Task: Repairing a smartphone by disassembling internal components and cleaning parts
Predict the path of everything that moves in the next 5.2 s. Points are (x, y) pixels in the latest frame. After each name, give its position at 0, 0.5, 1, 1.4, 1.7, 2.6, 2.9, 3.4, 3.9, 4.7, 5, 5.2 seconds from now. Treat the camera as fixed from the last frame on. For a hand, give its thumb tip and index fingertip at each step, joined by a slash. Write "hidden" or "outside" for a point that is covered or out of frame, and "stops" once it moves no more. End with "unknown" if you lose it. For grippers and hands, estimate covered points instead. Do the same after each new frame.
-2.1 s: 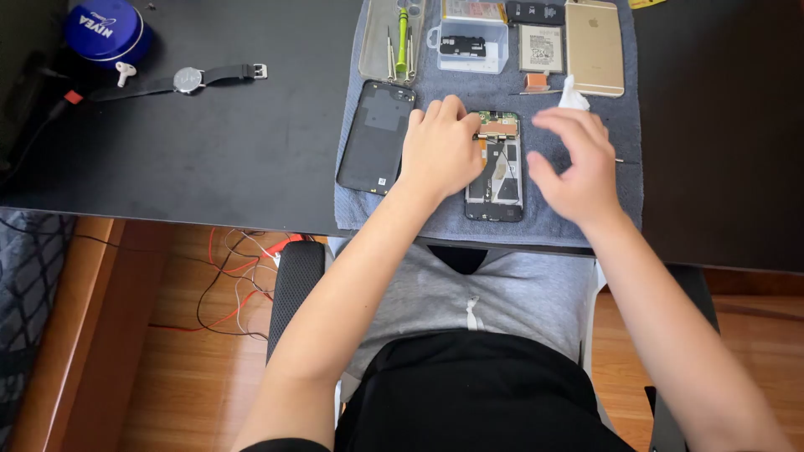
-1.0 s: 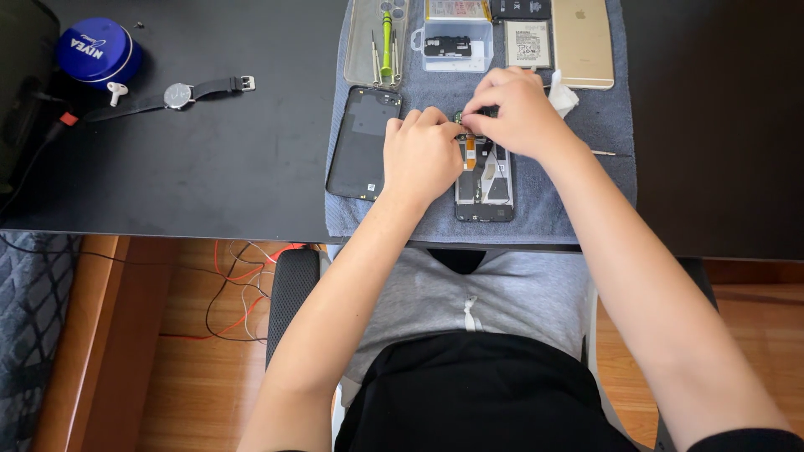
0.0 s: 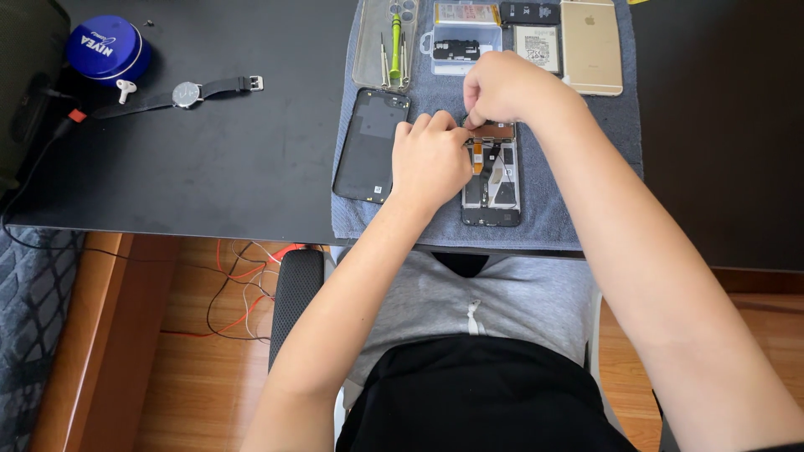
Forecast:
left hand: (454, 146)/(466, 140) (459, 147)/(460, 145) (458, 145)/(462, 143) (457, 146)/(470, 137) (458, 145)/(469, 137) (459, 148)/(469, 137) (457, 147)/(462, 145) (451, 150)/(469, 139) (395, 102)/(411, 79) (433, 129)/(442, 129) (456, 133)/(464, 119) (468, 134)/(472, 128)
right hand: (478, 122)/(474, 122) (479, 123)/(473, 126) (480, 118)/(474, 122) (481, 117)/(472, 122) (490, 117)/(480, 130) (500, 135)/(500, 136) (563, 156)/(557, 158) (578, 143)/(572, 136) (568, 149)/(580, 123) (558, 144)/(560, 120) (546, 140)/(563, 114) (561, 129)/(561, 126)

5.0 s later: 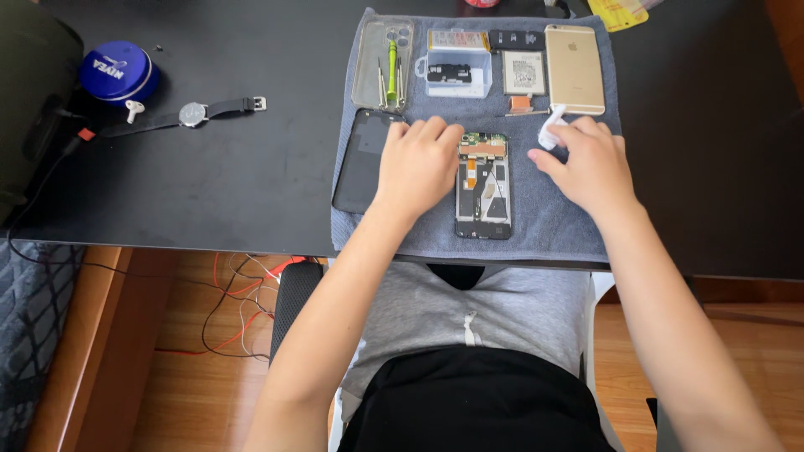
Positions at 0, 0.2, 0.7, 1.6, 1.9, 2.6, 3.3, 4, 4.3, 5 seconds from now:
white cleaning wipe: (551, 128) (551, 127) (532, 137) (546, 164) (527, 171) (518, 178) (519, 172) (520, 178) (517, 173) (507, 169)
left hand: (449, 151)/(457, 138) (460, 151)/(464, 146) (478, 157)/(485, 156) (493, 171)/(500, 171) (505, 178)/(516, 171) (517, 187)/(523, 183) (511, 181)/(514, 176) (511, 181)/(514, 178) (511, 180)/(512, 173) (506, 173)/(504, 169)
right hand: (535, 157)/(550, 133) (549, 147)/(549, 144) (528, 164)/(537, 133) (542, 158)/(556, 173) (530, 160)/(544, 174) (524, 181)/(526, 169) (515, 182)/(517, 156) (522, 179)/(520, 164) (588, 135)/(519, 160) (609, 128)/(513, 151)

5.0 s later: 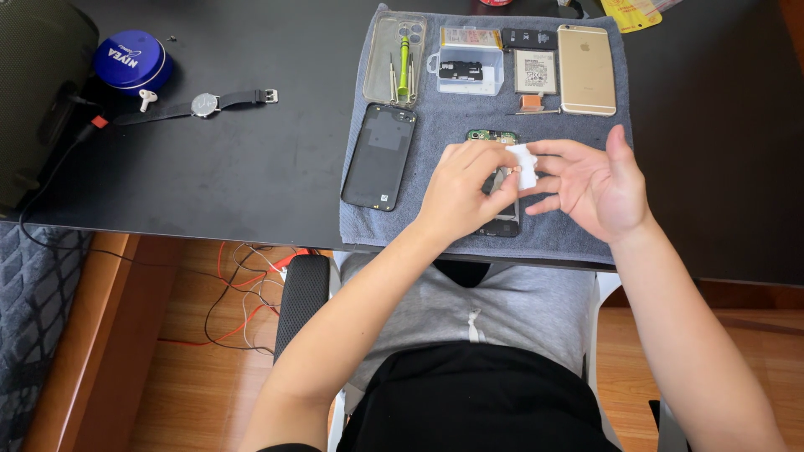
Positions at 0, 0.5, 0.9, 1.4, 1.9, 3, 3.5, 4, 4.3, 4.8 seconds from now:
white cleaning wipe: (523, 166) (523, 165) (532, 172) (566, 151) (551, 185) (560, 198) (554, 203) (558, 199) (556, 203) (583, 201)
tiny black camera module: hidden hidden hidden hidden (555, 188) (563, 201) hidden hidden hidden hidden
left hand: (517, 172)/(516, 167) (516, 171)/(513, 166) (524, 180)/(525, 175) (523, 173)/(516, 140) (552, 200)/(559, 182) (559, 204)/(563, 188) (548, 200)/(561, 209) (542, 199)/(555, 204) (541, 200)/(557, 201) (560, 203)/(569, 196)
right hand: (624, 128)/(525, 150) (635, 126)/(523, 141) (538, 185)/(527, 142) (567, 159)/(580, 103) (550, 190)/(573, 117) (556, 205)/(588, 126) (555, 214)/(560, 156) (558, 207)/(559, 151) (557, 210)/(555, 157) (591, 210)/(596, 162)

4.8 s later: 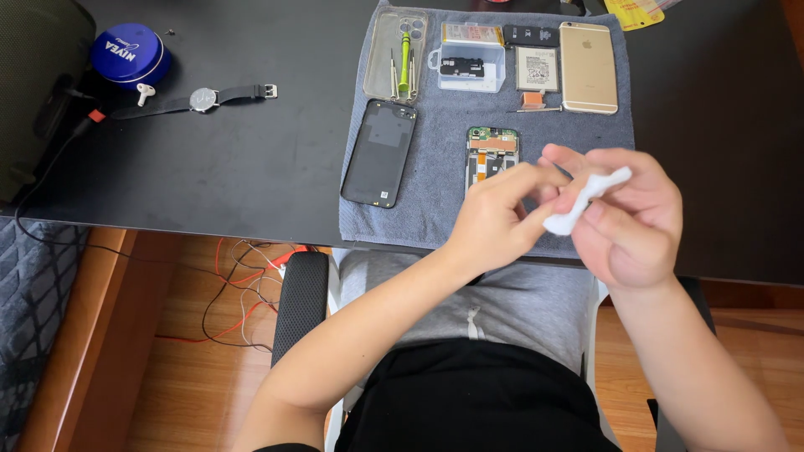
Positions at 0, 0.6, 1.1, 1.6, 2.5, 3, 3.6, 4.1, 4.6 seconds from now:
white cleaning wipe: (584, 200) (559, 223) (566, 225) (564, 226) (550, 216) (567, 227) (564, 243) (575, 243) (560, 251)
tiny black camera module: hidden hidden (568, 231) (566, 231) (550, 220) (566, 232) (563, 249) hidden hidden
left hand: (561, 201)/(570, 194) (551, 206)/(554, 221) (554, 207)/(551, 214) (559, 216)/(563, 206) (556, 220)/(570, 203) (562, 226)/(580, 204) (575, 237)/(567, 226) (588, 230)/(594, 197) (574, 200)/(593, 208)
right hand: (591, 208)/(598, 160) (567, 230)/(555, 180) (576, 231)/(562, 179) (569, 233)/(558, 180) (553, 222)/(553, 175) (567, 233)/(573, 191) (568, 250)/(569, 204) (586, 251)/(591, 190) (566, 256)/(560, 199)

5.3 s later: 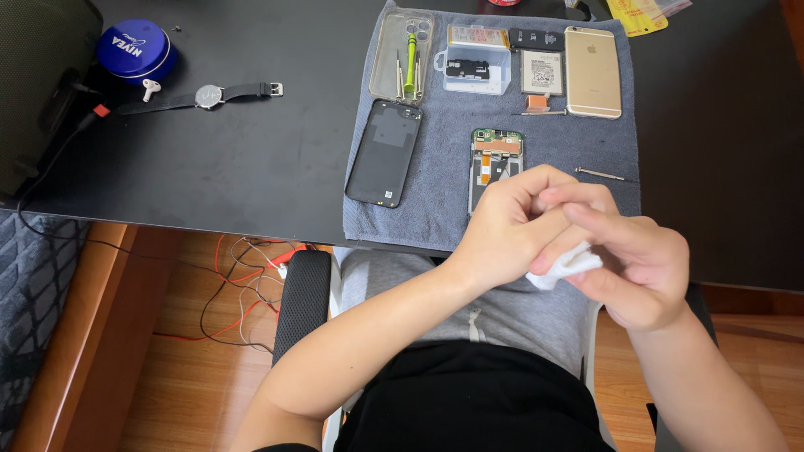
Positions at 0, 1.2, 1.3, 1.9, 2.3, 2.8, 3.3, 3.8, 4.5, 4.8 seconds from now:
white cleaning wipe: (567, 266) (554, 286) (554, 287) (565, 286) (564, 290) (563, 279) (579, 278) (564, 159) (535, 162) (528, 169)
left hand: (580, 209)/(572, 214) (571, 223)/(578, 224) (571, 224)/(578, 224) (590, 226)/(580, 225) (581, 228)/(576, 230) (577, 212)/(587, 221) (586, 225)/(586, 220) (536, 188)/(538, 157) (526, 177)/(530, 164) (526, 177)/(526, 172)
right hand: (576, 274)/(572, 208) (567, 270)/(548, 246) (567, 273)/(548, 247) (579, 275)/(562, 241) (574, 276)/(558, 244) (575, 270)/(557, 238) (592, 285)/(574, 233) (564, 171)/(584, 113) (536, 171)/(544, 151) (540, 165)/(541, 158)

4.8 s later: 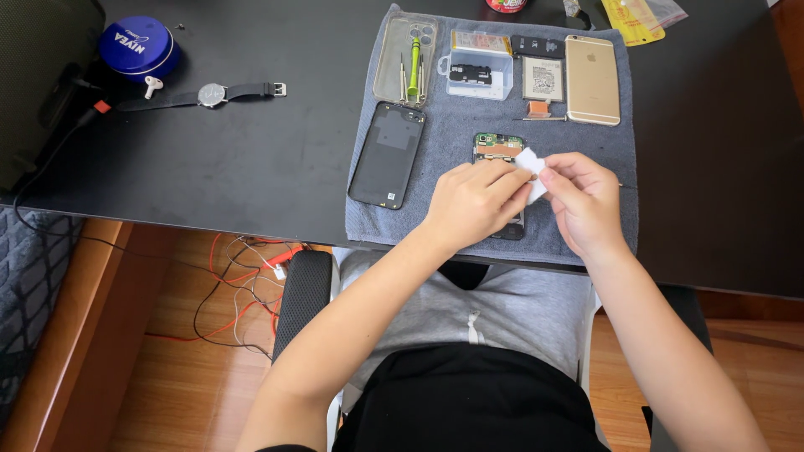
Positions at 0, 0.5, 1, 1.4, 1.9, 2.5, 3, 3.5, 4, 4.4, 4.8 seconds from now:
white cleaning wipe: (531, 173) (528, 176) (549, 171) (584, 147) stops
tiny black camera module: (534, 177) (527, 175) (510, 157) (488, 142) (502, 151) (514, 177) (514, 164) (507, 175) (511, 180) (520, 139) (503, 137)
left hand: (528, 182)/(528, 177) (519, 175)/(520, 175) (502, 156)/(506, 158) (481, 147)/(483, 147) (496, 155)/(500, 151) (510, 174)/(519, 171) (506, 170)/(513, 166) (507, 177)/(506, 175) (509, 188)/(514, 171) (483, 159)/(482, 155) (473, 167)/(477, 164)
right hand: (541, 170)/(542, 163) (533, 177)/(534, 167) (547, 175)/(555, 164) (583, 154)/(595, 137) (557, 160)/(572, 182) (518, 180)/(517, 180) (518, 169)/(511, 158) (515, 174)/(511, 174) (518, 177)/(514, 178) (527, 135)/(525, 138) (508, 134)/(505, 134)

